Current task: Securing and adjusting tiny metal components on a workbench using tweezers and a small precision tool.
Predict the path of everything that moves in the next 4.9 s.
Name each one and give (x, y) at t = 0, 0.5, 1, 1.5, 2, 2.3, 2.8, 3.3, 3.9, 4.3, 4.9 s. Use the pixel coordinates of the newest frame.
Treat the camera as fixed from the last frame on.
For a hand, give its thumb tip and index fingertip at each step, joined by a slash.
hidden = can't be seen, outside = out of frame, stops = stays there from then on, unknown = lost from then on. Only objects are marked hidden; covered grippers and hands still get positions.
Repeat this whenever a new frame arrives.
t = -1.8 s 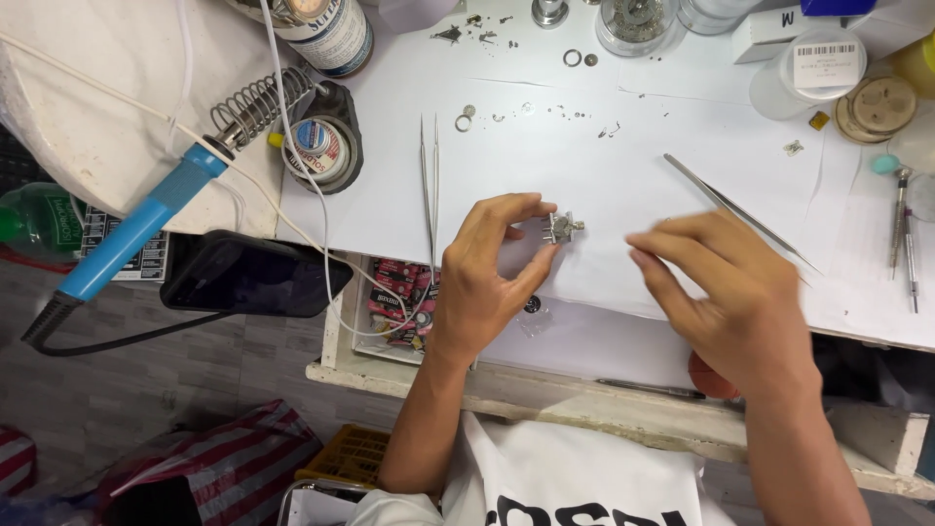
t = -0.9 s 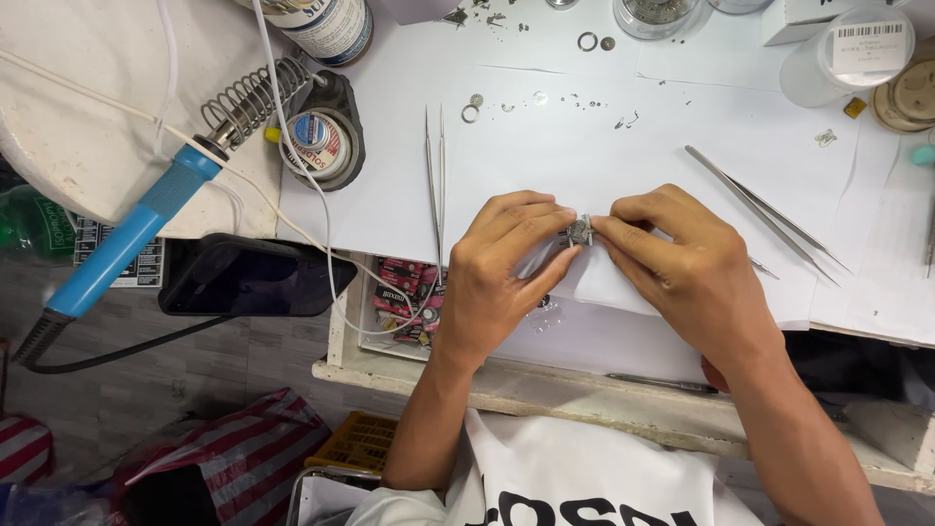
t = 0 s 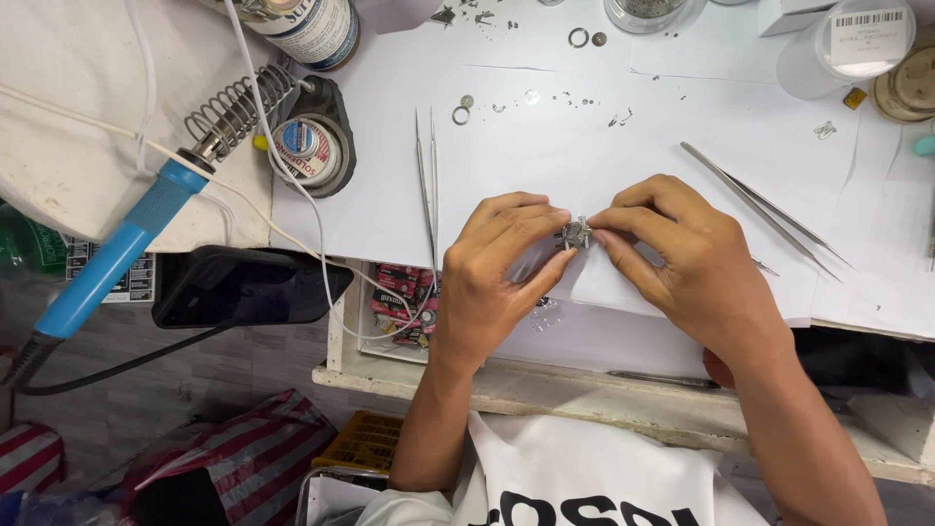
small metal movement holder vise: (576, 234) (577, 234) (576, 234) (575, 237) (572, 246) (581, 254) (578, 240) (586, 243) stops
left hand: (573, 241)/(568, 216) (575, 240)/(566, 217) (573, 246)/(563, 217) (571, 248)/(559, 216) (582, 258)/(569, 219) (584, 248)/(578, 233) (578, 238)/(566, 229) (586, 243)/(580, 230) (576, 243)/(572, 232) (569, 243)/(563, 247) (561, 251)/(567, 250)
right hand: (602, 235)/(595, 220) (605, 233)/(597, 223) (612, 239)/(606, 240) (584, 244)/(585, 224) (595, 237)/(584, 228) (596, 246)/(587, 246) (622, 244)/(607, 220) (608, 243)/(606, 229) (608, 245)/(607, 236) stops

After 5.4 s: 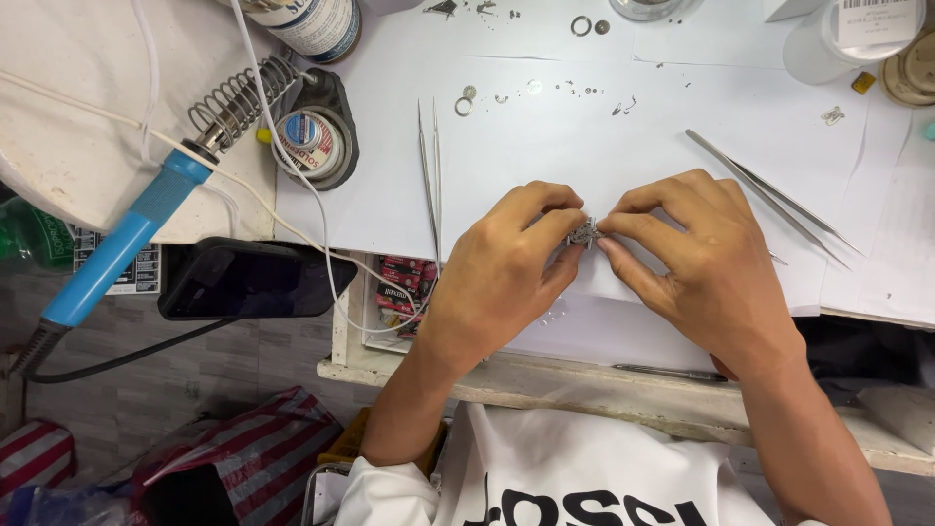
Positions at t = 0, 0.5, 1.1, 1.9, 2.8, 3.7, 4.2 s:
left hand: (569, 246)/(575, 223) (570, 242)/(574, 227) (566, 241)/(572, 226) (569, 239)/(570, 231) (565, 243)/(558, 244) (573, 239)/(568, 238) (570, 240)/(570, 234)

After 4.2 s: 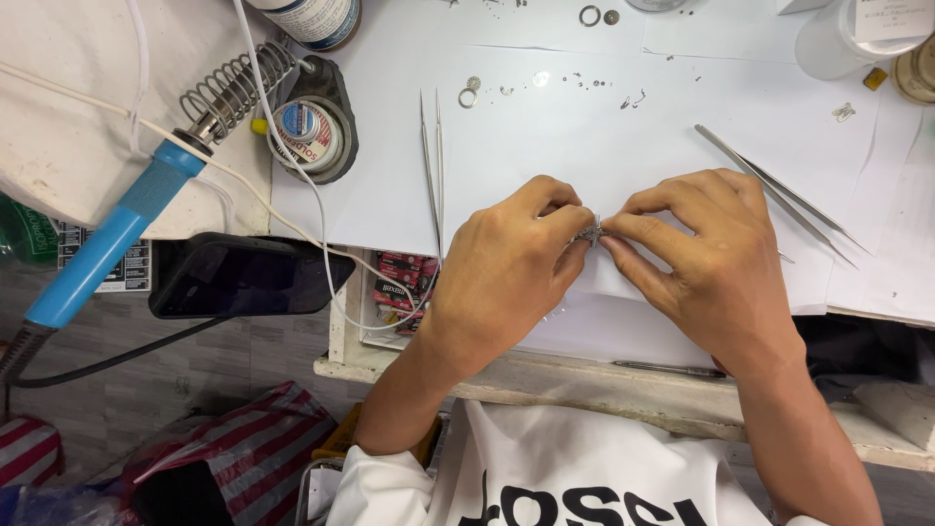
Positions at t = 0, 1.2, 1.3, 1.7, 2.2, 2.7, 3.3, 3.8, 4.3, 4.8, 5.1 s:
tiny watch movement: hidden hidden hidden hidden hidden (589, 234) (589, 232) (588, 231) (581, 226) (572, 219) (567, 215)
left hand: (577, 236)/(577, 230) (572, 235)/(560, 242) (574, 235)/(561, 243) (574, 239)/(562, 244) (569, 235)/(557, 243) (574, 240)/(560, 245) (572, 235)/(558, 250) (568, 237)/(562, 236) (574, 235)/(564, 240) (560, 228)/(561, 238) (575, 228)/(566, 216)
right hand: (608, 225)/(613, 231) (610, 224)/(616, 233) (610, 222)/(617, 232) (608, 222)/(615, 223) (614, 209)/(618, 226) (603, 221)/(618, 225) (616, 213)/(622, 239) (594, 233)/(601, 212) (596, 231)/(602, 212) (592, 236)/(599, 211) (596, 250)/(608, 189)

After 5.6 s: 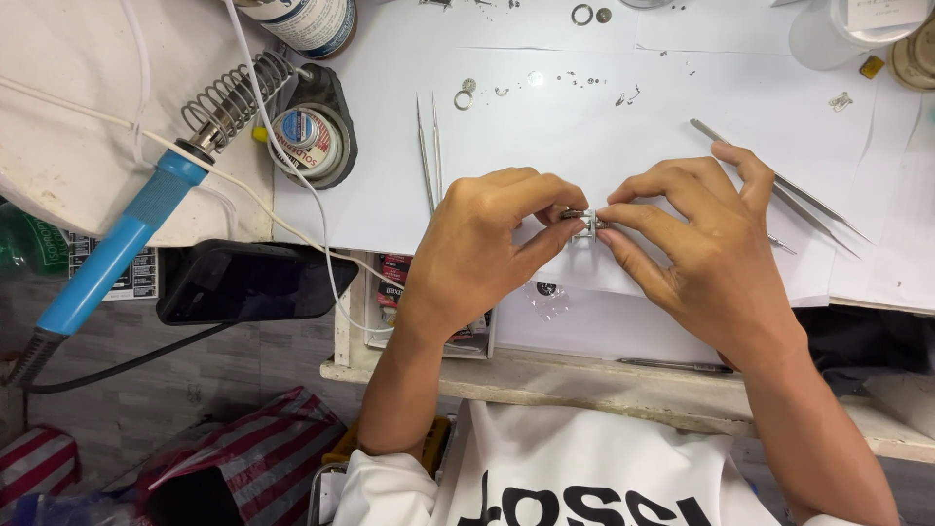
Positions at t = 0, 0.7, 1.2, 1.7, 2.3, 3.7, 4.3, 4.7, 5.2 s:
tiny watch movement: (573, 213) (600, 243) (611, 239) (585, 223) (584, 229) stops
left hand: (578, 222)/(576, 215) (610, 237)/(597, 231) (630, 229)/(616, 229) (582, 218)/(580, 213) (580, 229)/(579, 226) (571, 238)/(582, 224) (575, 239)/(584, 222) stops
right hand: (603, 229)/(605, 221) (612, 236)/(627, 246) (624, 222)/(635, 249) (613, 226)/(617, 223) (598, 224)/(606, 225) (601, 232)/(610, 233) (614, 215)/(618, 235) (616, 211)/(619, 234) (606, 220)/(609, 229)

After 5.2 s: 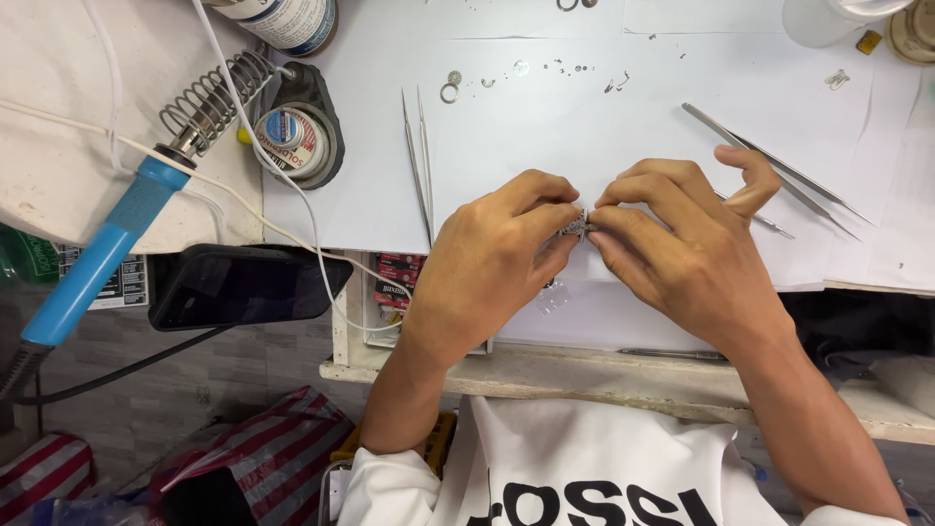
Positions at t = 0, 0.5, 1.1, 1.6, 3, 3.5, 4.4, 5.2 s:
left hand: (569, 234)/(574, 216) (559, 233)/(567, 220) (554, 238)/(579, 209) (579, 247)/(584, 189) (585, 222)/(583, 209) (591, 228)/(586, 208) (583, 222)/(582, 206) (587, 215)/(590, 206)
right hand: (598, 211)/(600, 220) (598, 212)/(601, 221) (597, 219)/(597, 222) (617, 209)/(614, 217) (609, 199)/(608, 215) (611, 207)/(615, 215) stops

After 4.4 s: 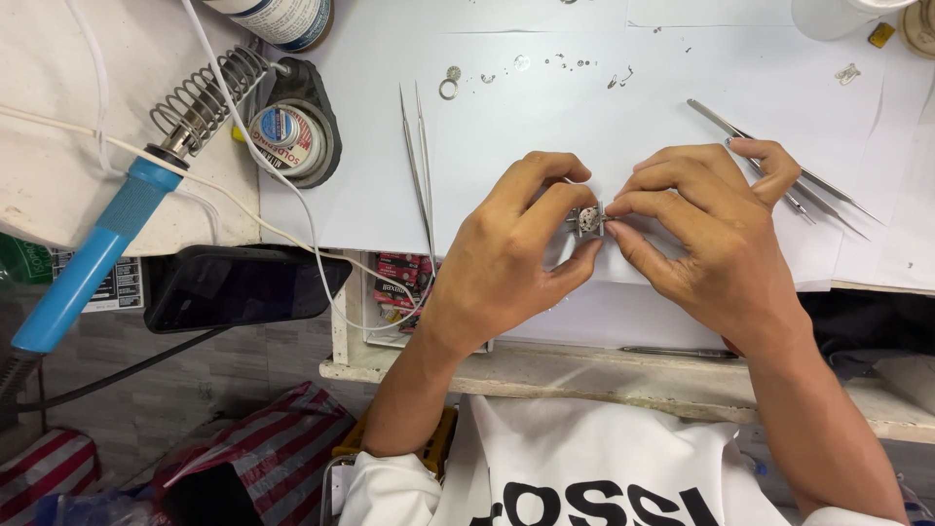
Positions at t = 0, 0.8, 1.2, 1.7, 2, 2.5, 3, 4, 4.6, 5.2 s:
left hand: (586, 223)/(584, 206) (590, 216)/(593, 207) (598, 219)/(588, 204) (608, 227)/(618, 191) (575, 206)/(607, 198) (572, 203)/(615, 186) (585, 206)/(601, 198) (567, 206)/(622, 167) (594, 209)/(610, 170) (583, 213)/(602, 174)

